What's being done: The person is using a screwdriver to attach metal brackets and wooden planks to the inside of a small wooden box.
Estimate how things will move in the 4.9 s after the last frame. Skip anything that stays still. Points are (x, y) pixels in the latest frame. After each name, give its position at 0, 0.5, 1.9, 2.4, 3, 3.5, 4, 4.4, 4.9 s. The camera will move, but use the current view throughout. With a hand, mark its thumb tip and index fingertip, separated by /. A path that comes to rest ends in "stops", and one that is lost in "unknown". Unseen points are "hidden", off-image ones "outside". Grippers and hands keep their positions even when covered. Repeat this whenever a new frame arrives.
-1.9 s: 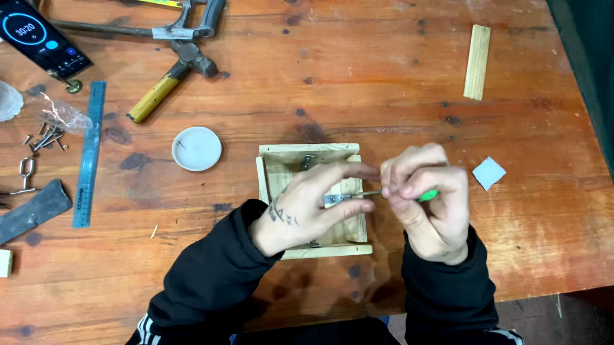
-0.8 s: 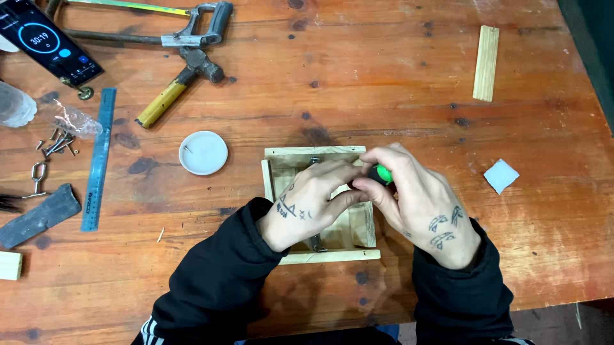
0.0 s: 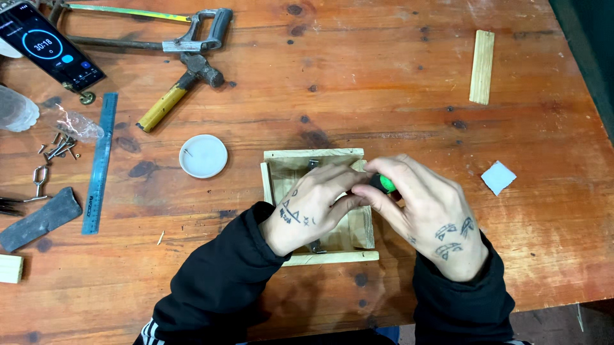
green and black screwdriver: (376, 182) (367, 190) (360, 203) (364, 200) (359, 203) (376, 201) (419, 194) (414, 196) (409, 194)
left hand: (369, 200)/(373, 176) (369, 204)/(372, 183) (361, 214)/(363, 199) (364, 211)/(350, 193) (358, 211)/(352, 198) (358, 207)/(351, 183) (330, 201)/(341, 203) (320, 191)/(324, 207) (215, 150)/(210, 145)
right hand: (357, 190)/(370, 167) (376, 189)/(359, 168) (353, 221)/(353, 192) (353, 212)/(359, 186) (362, 207)/(363, 192) (376, 202)/(374, 192) (428, 193)/(441, 177) (422, 196)/(427, 181) (416, 196)/(426, 176)

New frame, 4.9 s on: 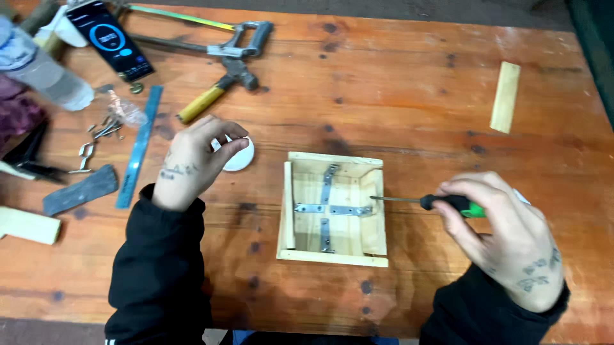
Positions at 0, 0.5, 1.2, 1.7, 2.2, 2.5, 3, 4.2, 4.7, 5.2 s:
green and black screwdriver: (429, 202) (433, 204) (438, 209) (440, 212) (463, 233) hidden hidden (435, 181) (395, 170) (395, 171)
short wooden side panel: (374, 212) (374, 212) (374, 212) (381, 211) (425, 223) (383, 213) (360, 206) (349, 199) stops
metal L-bracket: (351, 211) (351, 211) (351, 211) (359, 199) (434, 200) (398, 191) (369, 195) (342, 188) stops
left hand: (249, 145)/(245, 139) (243, 159)/(241, 149) (342, 319)/(350, 310) (320, 300)/(309, 297) (354, 325)/(340, 316) (339, 277)/(330, 272) (343, 225)/(341, 217) (330, 201)/(331, 192) (334, 217)/(339, 207) (335, 219)/(340, 207)
right hand: (435, 205)/(446, 187) (440, 210)/(453, 190) (420, 217)/(407, 206) (407, 217)/(381, 212) (446, 235)/(446, 221) (399, 227)/(404, 217) (365, 225)/(369, 217) (461, 180)/(481, 167) (409, 159)/(417, 149) (408, 156)/(421, 146)

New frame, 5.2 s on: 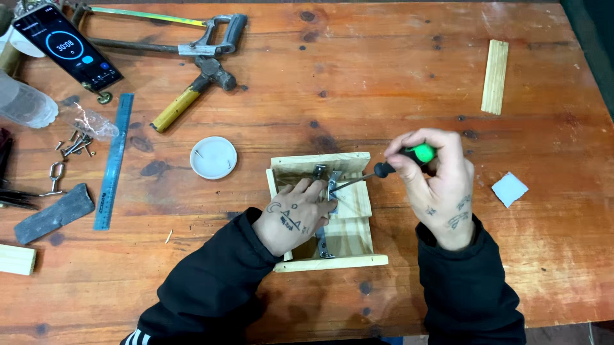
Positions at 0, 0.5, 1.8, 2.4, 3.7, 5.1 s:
green and black screwdriver: (383, 170) (365, 164) (365, 150) (367, 148) (352, 153) (370, 160)
left hand: (327, 219)/(331, 205) (325, 225)/(331, 208) (335, 170)/(337, 153) (366, 163)/(358, 147) (360, 170)/(345, 157) (360, 174)/(359, 164)
right hand: (395, 153)/(409, 141) (350, 147)/(350, 140) (364, 140)/(357, 107) (361, 142)/(363, 118) (357, 151)/(347, 124) (342, 158)/(354, 124)

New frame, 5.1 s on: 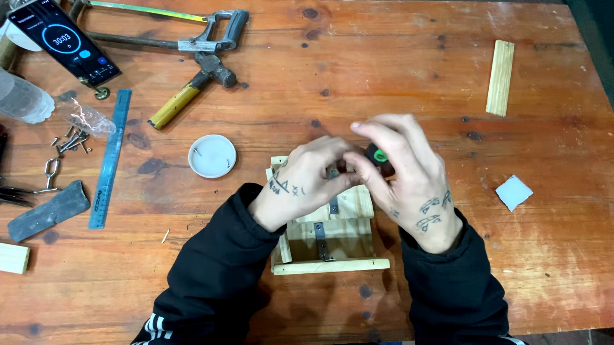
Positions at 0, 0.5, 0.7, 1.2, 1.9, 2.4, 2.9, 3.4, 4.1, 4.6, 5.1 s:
green and black screwdriver: (374, 161) (393, 158) (405, 154) (411, 157) (401, 160) (392, 161) (383, 164) (383, 171) (363, 180) (365, 187) (362, 190)
left hand: (363, 176)/(361, 165) (335, 170)/(340, 171) (335, 175)/(345, 184) (309, 182)/(319, 194) (326, 182)/(325, 188) (285, 191)/(283, 186) (221, 154)/(209, 156) (298, 188)/(297, 182) (329, 212)/(329, 203) (327, 205)/(328, 204) (328, 213)/(330, 202)
right hand: (344, 158)/(358, 124) (383, 147)/(409, 108) (406, 136)/(436, 101) (403, 139)/(434, 105) (386, 147)/(412, 111) (388, 144)/(413, 107) (382, 143)/(402, 108) (386, 152)/(413, 110) (338, 175)/(358, 143) (359, 183)/(351, 154) (370, 179)/(349, 165)

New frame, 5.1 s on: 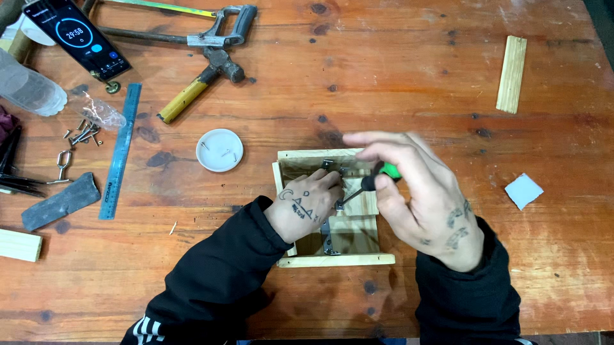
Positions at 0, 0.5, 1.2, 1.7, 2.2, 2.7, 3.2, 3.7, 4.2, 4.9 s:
green and black screwdriver: (369, 182) (363, 178) (373, 173) (369, 168) (367, 169) (370, 168) (373, 173) (376, 175) (374, 172) (424, 171)
left hand: (334, 208)/(336, 197) (334, 208)/(336, 197) (339, 212)/(336, 194) (338, 213)/(336, 194) (338, 212)/(332, 197) (337, 211)/(338, 194) (336, 208)/(340, 194) (335, 210)/(340, 195) (336, 208)/(338, 195) (341, 196)/(333, 197)
right hand: (378, 171)/(357, 157) (361, 173)/(358, 147) (374, 164)/(372, 140) (358, 154)/(384, 104) (378, 156)/(373, 114) (350, 168)/(362, 131) (384, 168)/(373, 151) (370, 157)/(365, 144) (377, 169)/(373, 138) (441, 144)/(456, 126)

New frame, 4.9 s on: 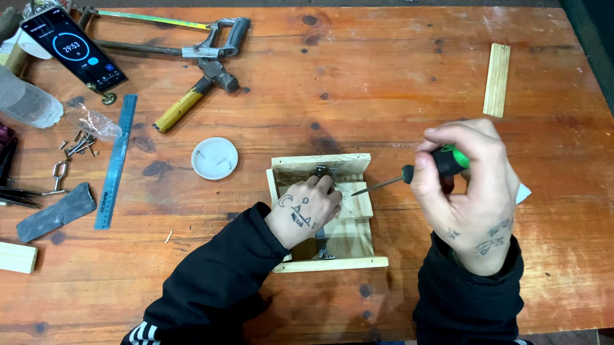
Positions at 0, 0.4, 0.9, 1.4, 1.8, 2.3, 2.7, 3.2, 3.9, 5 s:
green and black screwdriver: (411, 174) (407, 175) (401, 174) (400, 175) (399, 172) (411, 171) (427, 171) (419, 170) (436, 173) (520, 172)
short wooden side panel: (345, 201) (345, 201) (345, 201) (345, 201) (345, 201) (345, 201) (345, 201) (345, 201) (345, 201) (271, 113)
metal L-bracket: hidden hidden hidden (326, 191) (326, 191) (326, 191) (334, 198) (178, 125) (172, 156) (172, 156)
left hand: (335, 201)/(328, 203) (335, 197)/(322, 208) (345, 198)/(324, 203) (333, 198)/(327, 199) (209, 140)/(208, 138) (296, 163)/(304, 155) (323, 170)/(327, 179) (169, 138)/(160, 147) (256, 186)/(258, 178) (283, 112)/(263, 107)
right hand: (426, 149)/(438, 132) (424, 149)/(434, 134) (414, 150)/(423, 133) (409, 151)/(415, 135) (411, 148)/(418, 131) (427, 145)/(437, 124) (444, 148)/(458, 131) (436, 142)/(449, 123) (452, 145)/(467, 126) outside/(580, 155)

